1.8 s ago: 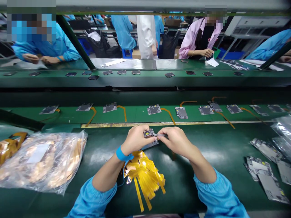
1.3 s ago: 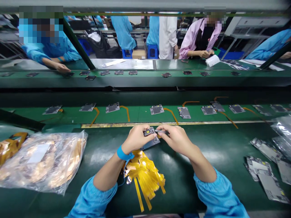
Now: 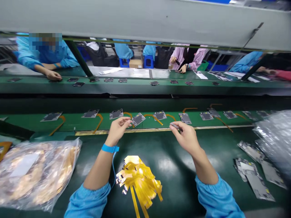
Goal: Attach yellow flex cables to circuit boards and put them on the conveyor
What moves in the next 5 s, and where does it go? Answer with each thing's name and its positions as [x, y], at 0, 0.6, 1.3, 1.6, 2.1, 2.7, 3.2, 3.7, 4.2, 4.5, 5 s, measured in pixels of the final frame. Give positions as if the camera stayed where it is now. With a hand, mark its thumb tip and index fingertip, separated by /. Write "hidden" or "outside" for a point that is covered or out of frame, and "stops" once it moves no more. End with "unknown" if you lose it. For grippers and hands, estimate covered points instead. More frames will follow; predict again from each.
gray circuit board: hidden [246, 167] [203, 152] [167, 153] [146, 143] [134, 132] [137, 142] [142, 142] stops
yellow flex cable: hidden hidden hidden hidden hidden hidden hidden hidden [156, 171] [155, 164] [155, 157]
gray circuit board: hidden hidden hidden [199, 152] [199, 152] [198, 150] [176, 145] stops
small dark hand tool: [177, 128] hidden hidden hidden [158, 146] [207, 159] [151, 162] [148, 164] [158, 157] [157, 146] [152, 141]
left hand: [132, 120]/[130, 119] [133, 122]/[131, 120] [133, 123]/[132, 120] [153, 141]/[155, 136] [147, 139]/[151, 135] [137, 127]/[136, 127] [138, 137]/[141, 136] [143, 144]/[142, 142] [145, 143]/[143, 141] [143, 141]/[142, 141] [139, 145]/[143, 144]
right hand: [171, 126]/[169, 125] [242, 174]/[252, 179] [202, 159]/[211, 146] [165, 161]/[167, 137] [151, 156]/[152, 134] [200, 159]/[201, 148] [147, 164]/[145, 162] [142, 166]/[144, 169] [150, 158]/[150, 159] [150, 149]/[150, 147] [148, 142]/[147, 143]

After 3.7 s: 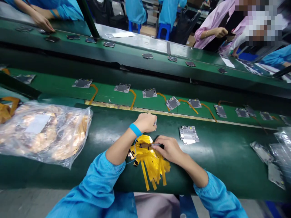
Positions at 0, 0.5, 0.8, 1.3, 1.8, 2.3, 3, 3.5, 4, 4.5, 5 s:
gray circuit board: [154, 124] [155, 124] [155, 124] [156, 124] [153, 123] [152, 123] [150, 122] stops
yellow flex cable: hidden [168, 153] [166, 147] [165, 140] [165, 140] [164, 140] [164, 139] [164, 139] [163, 138] [164, 142] [163, 135]
small dark hand tool: [158, 145] [170, 141] [170, 131] [163, 125] [162, 125] [162, 126] [164, 125] hidden hidden hidden hidden
left hand: [154, 125]/[153, 124] [157, 125]/[154, 123] [155, 123]/[153, 122] [151, 126]/[154, 125] [149, 134]/[154, 128] [149, 135]/[155, 128] [150, 137]/[155, 128] [153, 138]/[158, 126] [154, 139]/[159, 125] [156, 138]/[159, 126] [149, 130]/[154, 125]
right hand: [152, 146]/[154, 148] [163, 140]/[162, 142] [163, 132]/[162, 130] [159, 125]/[158, 125] [159, 125]/[158, 126] [160, 126]/[158, 127] [159, 125]/[159, 127] [160, 124]/[159, 127] [159, 124]/[158, 127] [159, 124]/[158, 124] [162, 122]/[162, 124]

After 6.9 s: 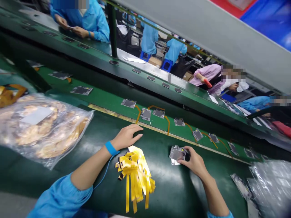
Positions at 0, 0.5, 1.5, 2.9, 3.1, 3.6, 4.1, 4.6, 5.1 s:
gray circuit board: [178, 153] [151, 143] [151, 147] [148, 142] [147, 141] [146, 141] [146, 140] [146, 140] [153, 142]
yellow flex cable: hidden hidden [153, 170] [160, 163] [160, 163] [158, 163] [159, 161] [159, 162] [165, 158]
small dark hand tool: hidden [165, 141] [161, 151] [158, 146] [158, 146] [158, 145] [162, 144] [166, 143] [171, 142]
left hand: [140, 134]/[143, 130] [140, 132]/[142, 129] [151, 143]/[150, 144] [146, 154]/[148, 152] [147, 157]/[149, 153] [150, 162]/[153, 149] [151, 161]/[151, 150] [151, 162]/[152, 149] [143, 148]/[149, 143]
right hand: [179, 159]/[183, 149] [160, 141]/[163, 137] [154, 150]/[153, 153] [154, 146]/[153, 147] [154, 145]/[153, 147] [154, 145]/[152, 148] [156, 142]/[154, 146] [154, 146]/[153, 148] [167, 140]/[166, 142]

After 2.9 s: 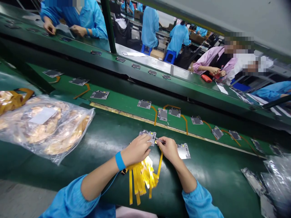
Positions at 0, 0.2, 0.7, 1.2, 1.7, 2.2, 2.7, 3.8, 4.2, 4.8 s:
gray circuit board: [148, 137] [148, 137] [147, 136] [147, 136] [147, 136] [151, 137] [154, 130] [167, 113] stops
yellow flex cable: [161, 159] [162, 159] [161, 158] [161, 156] [160, 158] [163, 153] [167, 139] [180, 113] stops
gray circuit board: [100, 95] [100, 95] [100, 95] [100, 95] [100, 95] [100, 95] [100, 95] [125, 101] [146, 113] [158, 134]
small dark hand tool: [161, 141] [161, 141] [161, 140] [165, 139] [169, 138] [174, 136] [188, 136] [155, 147] [151, 150] [147, 153]
left hand: [149, 149]/[151, 147] [150, 151]/[152, 148] [154, 156]/[156, 144] [154, 156]/[154, 145] [154, 156]/[155, 144] [146, 143]/[152, 138] [146, 132]/[153, 124] [117, 105]/[127, 98] [135, 117]/[145, 109] [149, 133]/[151, 131]
right hand: [157, 140]/[156, 142] [157, 140]/[156, 142] [157, 140]/[156, 142] [159, 137]/[157, 141] [157, 141]/[157, 143] [170, 135]/[169, 137] [183, 133]/[180, 135] [151, 149]/[151, 147] [149, 151]/[146, 152] [144, 156]/[145, 154]

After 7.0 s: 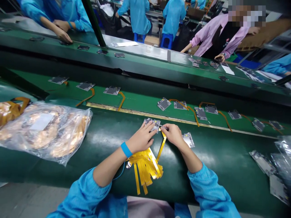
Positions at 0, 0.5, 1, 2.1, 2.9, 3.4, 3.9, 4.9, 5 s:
gray circuit board: [153, 125] [151, 125] [150, 125] [156, 127] [170, 102] stops
yellow flex cable: [163, 143] [160, 142] [162, 143] [170, 143] [185, 104] stops
gray circuit board: [188, 140] [188, 140] [188, 140] [188, 140] [188, 140] [182, 136] [177, 131] [147, 126] [146, 126]
left hand: [152, 139]/[158, 131] [154, 140]/[160, 131] [158, 142]/[160, 130] [149, 131]/[158, 123] [181, 133]/[182, 123] unknown
right hand: [162, 128]/[161, 130] [162, 128]/[161, 131] [163, 125]/[160, 128] [180, 118]/[178, 119] [242, 123]/[229, 122] [225, 124]/[217, 126] [214, 126]/[205, 128] [141, 149]/[142, 148] [143, 147]/[142, 148]

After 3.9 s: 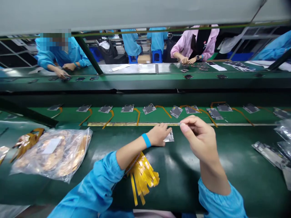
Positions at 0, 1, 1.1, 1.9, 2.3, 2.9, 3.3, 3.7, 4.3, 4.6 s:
gray circuit board: [168, 135] [139, 135] [139, 135] [140, 135] [140, 135] [137, 135] stops
yellow flex cable: hidden hidden hidden [163, 147] [159, 148] [157, 151] stops
small dark hand tool: hidden [141, 154] [142, 153] [158, 132] [155, 133] stops
left hand: [164, 142]/[170, 131] [137, 140]/[143, 135] [136, 140]/[143, 135] [147, 136]/[146, 136] [142, 136]/[143, 139] [141, 147]/[144, 142] stops
right hand: [181, 124]/[179, 126] [138, 158]/[139, 157] [139, 156]/[138, 157] [153, 132]/[154, 135] [151, 134]/[151, 135] stops

